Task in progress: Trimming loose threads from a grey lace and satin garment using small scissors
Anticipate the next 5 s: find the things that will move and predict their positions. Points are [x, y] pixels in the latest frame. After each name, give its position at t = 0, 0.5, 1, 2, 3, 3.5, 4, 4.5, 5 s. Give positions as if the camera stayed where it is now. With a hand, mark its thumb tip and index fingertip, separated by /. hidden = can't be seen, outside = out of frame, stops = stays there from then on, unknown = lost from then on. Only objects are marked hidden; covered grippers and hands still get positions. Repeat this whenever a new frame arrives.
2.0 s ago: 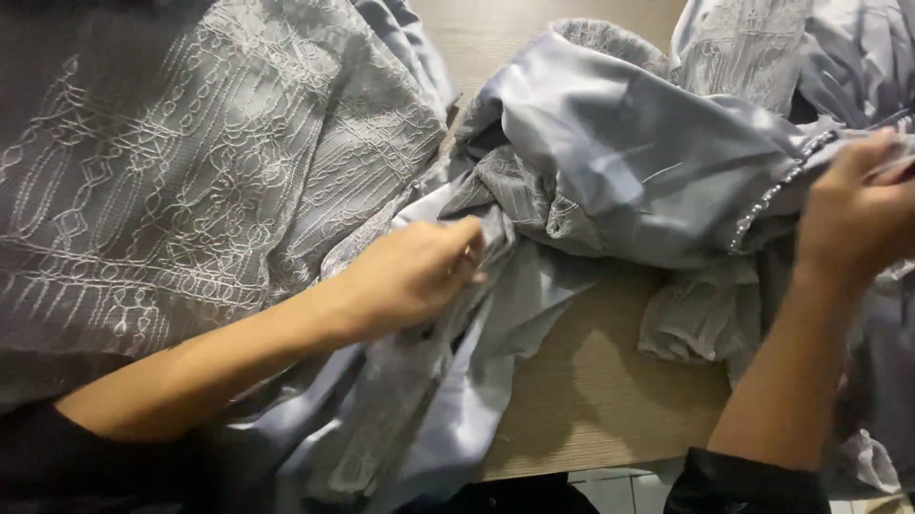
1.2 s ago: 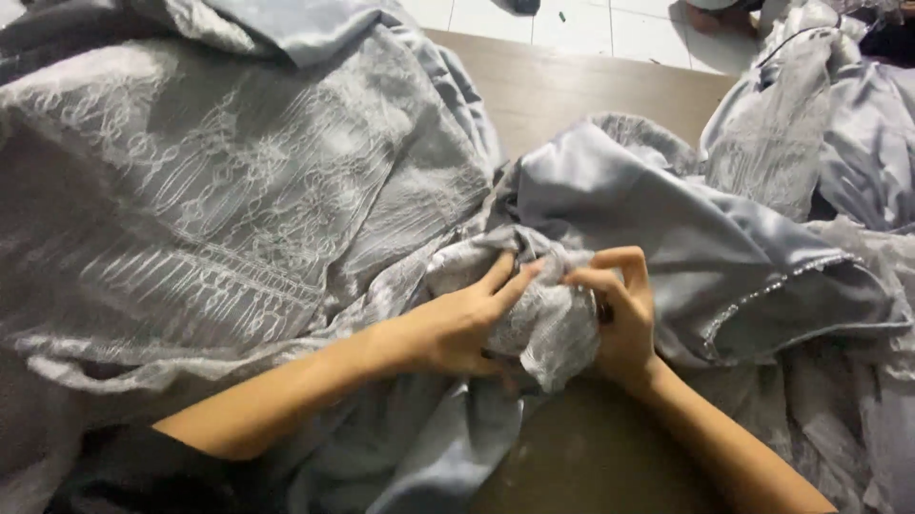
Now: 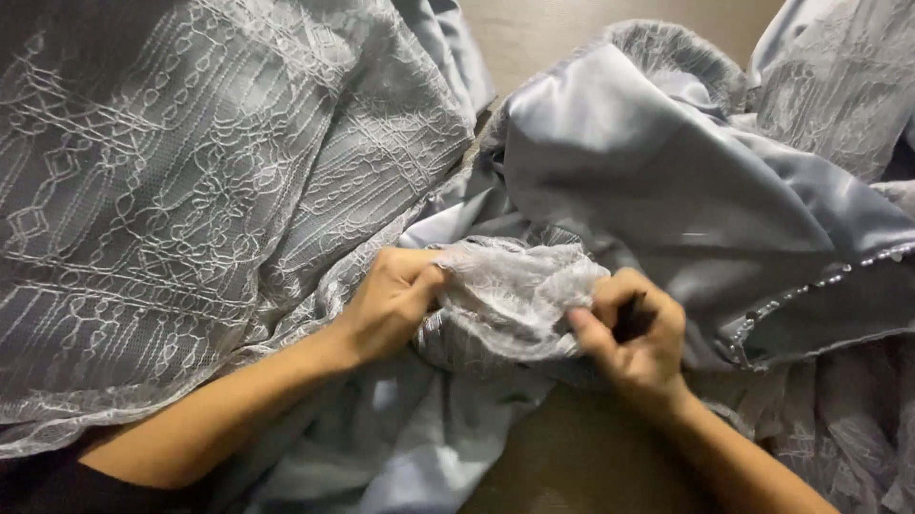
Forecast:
grey lace and satin dress: [465, 214] [462, 210] [465, 213] [469, 213] [471, 224] [473, 218] [477, 217] [479, 213] [485, 222]
small thread scissors: [629, 317] [685, 298] [622, 331] [625, 326] [618, 353] [592, 343] [603, 309] [599, 313] [567, 336]
left hand: [442, 267]/[450, 306] [426, 232]/[434, 204] [495, 347]/[550, 370] [502, 338]/[509, 309] [492, 336]/[490, 329] [493, 320]/[486, 325] [502, 348]/[493, 355] [502, 350]/[492, 358] [493, 352]/[481, 358]
right hand: [567, 314]/[597, 328] [636, 282]/[635, 326] [578, 325]/[605, 358] [579, 308]/[598, 349] [571, 338]/[604, 372] [551, 328]/[565, 329] [581, 301]/[595, 276] [578, 300]/[587, 283] [553, 373]/[554, 362]

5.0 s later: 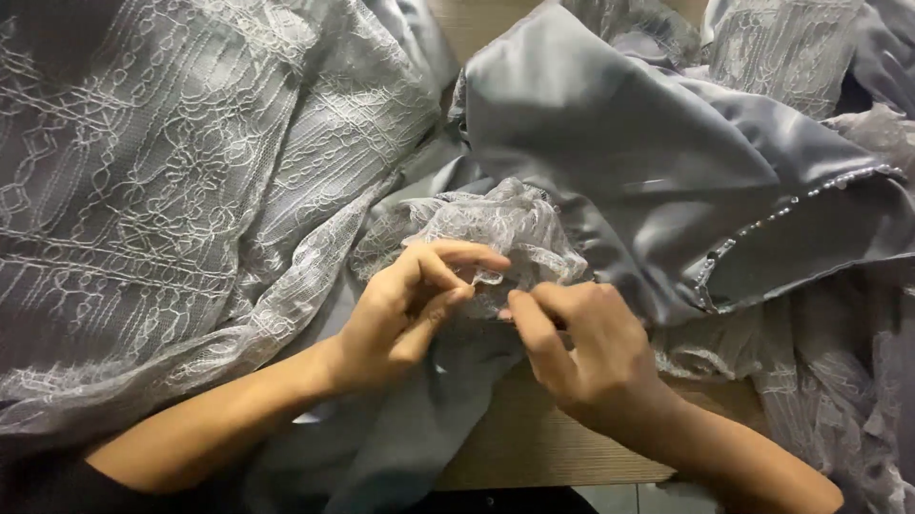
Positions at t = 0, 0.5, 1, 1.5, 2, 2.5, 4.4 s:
grey lace and satin dress: [443, 168] [441, 167] [444, 169] [444, 172] [443, 170] [446, 171] [475, 193]
small thread scissors: [538, 284] [505, 308] [504, 312] [504, 313] [556, 297] [559, 264] hidden
left hand: [461, 293]/[449, 298] [466, 319]/[461, 319] [470, 326]/[468, 328] [474, 330]/[466, 332] [467, 337]/[471, 338] outside [348, 190]/[355, 157]
right hand: [519, 308]/[518, 296] [499, 312]/[516, 296] [497, 320]/[515, 302] [502, 321]/[517, 312] [521, 283]/[522, 264] [532, 254]/[537, 257] unknown

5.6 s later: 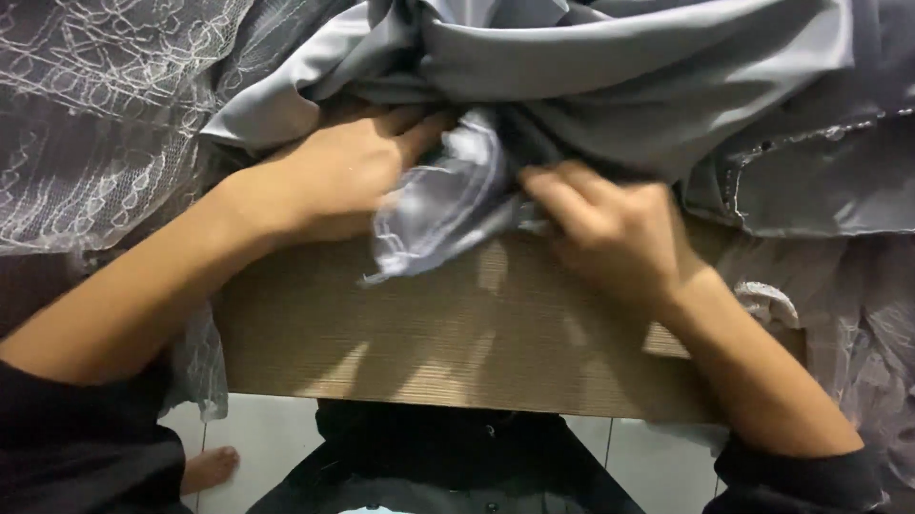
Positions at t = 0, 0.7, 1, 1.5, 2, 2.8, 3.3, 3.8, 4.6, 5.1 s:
grey lace and satin dress: [443, 71] [462, 93] [470, 87] [460, 97] [453, 93] [465, 91] [471, 94] [467, 90] [482, 83] [471, 83]
small thread scissors: hidden [624, 189] [602, 183] [585, 242] [600, 235] [578, 244] [542, 250] [542, 255] [602, 244] [549, 299]
left hand: [427, 180]/[429, 144] [519, 310]/[555, 299] [508, 278]/[527, 279] [500, 249]/[504, 232] [483, 215]/[500, 228] [497, 242]/[485, 232] [473, 193]/[465, 200] [468, 267]/[468, 258] [496, 245]/[500, 241] [486, 227]/[493, 231]
right hand: [557, 201]/[529, 170] [613, 187]/[597, 168] [593, 192]/[592, 159] [524, 242]/[541, 222] [543, 217]/[539, 213] [530, 228]/[521, 229] [506, 255]/[511, 233] [514, 258]/[505, 238] [527, 260]/[543, 230] [525, 255]/[518, 268]

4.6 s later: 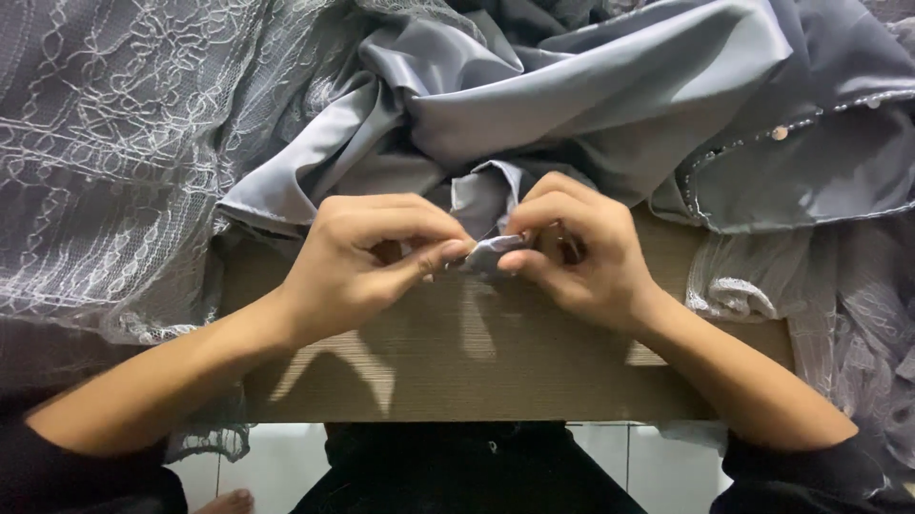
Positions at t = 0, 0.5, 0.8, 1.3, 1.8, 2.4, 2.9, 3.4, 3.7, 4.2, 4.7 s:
grey lace and satin dress: [440, 114] [432, 114] [430, 115] [432, 115] [440, 116] [447, 111] [456, 106] [460, 114] [453, 114] [448, 114] [443, 119]
small thread scissors: [566, 246] [525, 301] [509, 281] [496, 243] [486, 244] [522, 211] [511, 211] [528, 196] [513, 250] [522, 254] [531, 296]
left hand: [465, 254]/[471, 250] [456, 239]/[465, 242] [450, 230]/[455, 232] [450, 230]/[442, 245] [460, 255]/[458, 267] [457, 268]/[461, 277] [459, 254]/[474, 227] [447, 270]/[465, 254] [457, 263]/[470, 243] [466, 254]/[468, 252] [439, 225]/[451, 227]
right hand: [499, 266]/[512, 238] [499, 263]/[494, 275] [471, 273]/[488, 240] [492, 258]/[498, 231] [484, 251]/[499, 246] [505, 226]/[523, 208] [500, 220]/[497, 190] [518, 202]/[518, 176] [476, 264]/[483, 212] [494, 254]/[486, 237] [500, 261]/[491, 268]

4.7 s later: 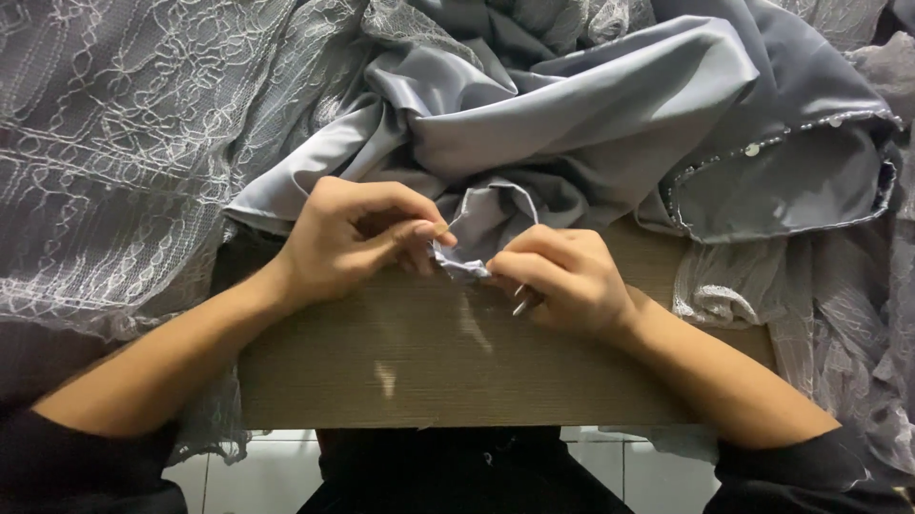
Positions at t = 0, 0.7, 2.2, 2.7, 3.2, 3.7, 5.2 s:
grey lace and satin dress: [443, 136] [438, 136] [414, 153] [416, 158] [422, 199] [447, 230] [427, 259]
small thread scissors: [526, 300] [545, 253] hidden hidden [812, 359] [628, 357] [472, 387]
left hand: [439, 232]/[450, 234] [402, 192]/[450, 189] [390, 277]/[389, 234] [329, 219]/[355, 212] [391, 393]/[392, 353] [526, 347]/[546, 350] [448, 445]/[465, 433]
right hand: [496, 267]/[488, 274] [503, 247]/[497, 237] [562, 472]/[558, 444] unknown

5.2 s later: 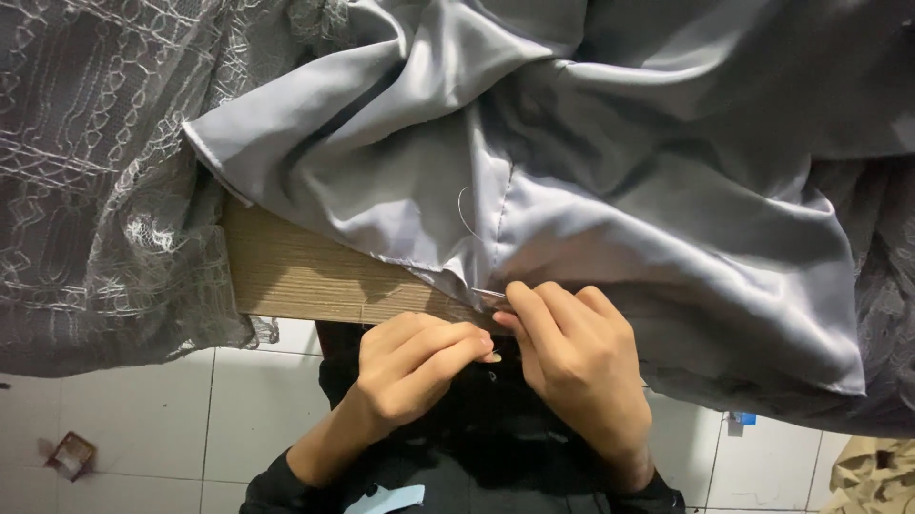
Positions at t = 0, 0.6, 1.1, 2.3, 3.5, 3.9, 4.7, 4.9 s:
grey lace and satin dress: [457, 150] [444, 126] [451, 125] [446, 125] [447, 129] [446, 130] [450, 137] [449, 137]
small thread scissors: [496, 300] [577, 266] [577, 258] [515, 284] [493, 280] [549, 280] [598, 325] [567, 329]
left hand: [469, 354]/[487, 345] [493, 253]/[483, 252] [454, 263]/[442, 274] [438, 258]/[441, 263] [463, 297]/[458, 293] [493, 385]/[458, 375] [495, 312]/[486, 310] [486, 294]/[481, 301]
right hand: [505, 302]/[515, 305] [570, 272]/[580, 260] [570, 270]/[579, 255] [513, 296]/[532, 285] [493, 292]/[512, 281] [543, 286]/[553, 267] [559, 310]/[581, 289] [540, 312]/[544, 297]

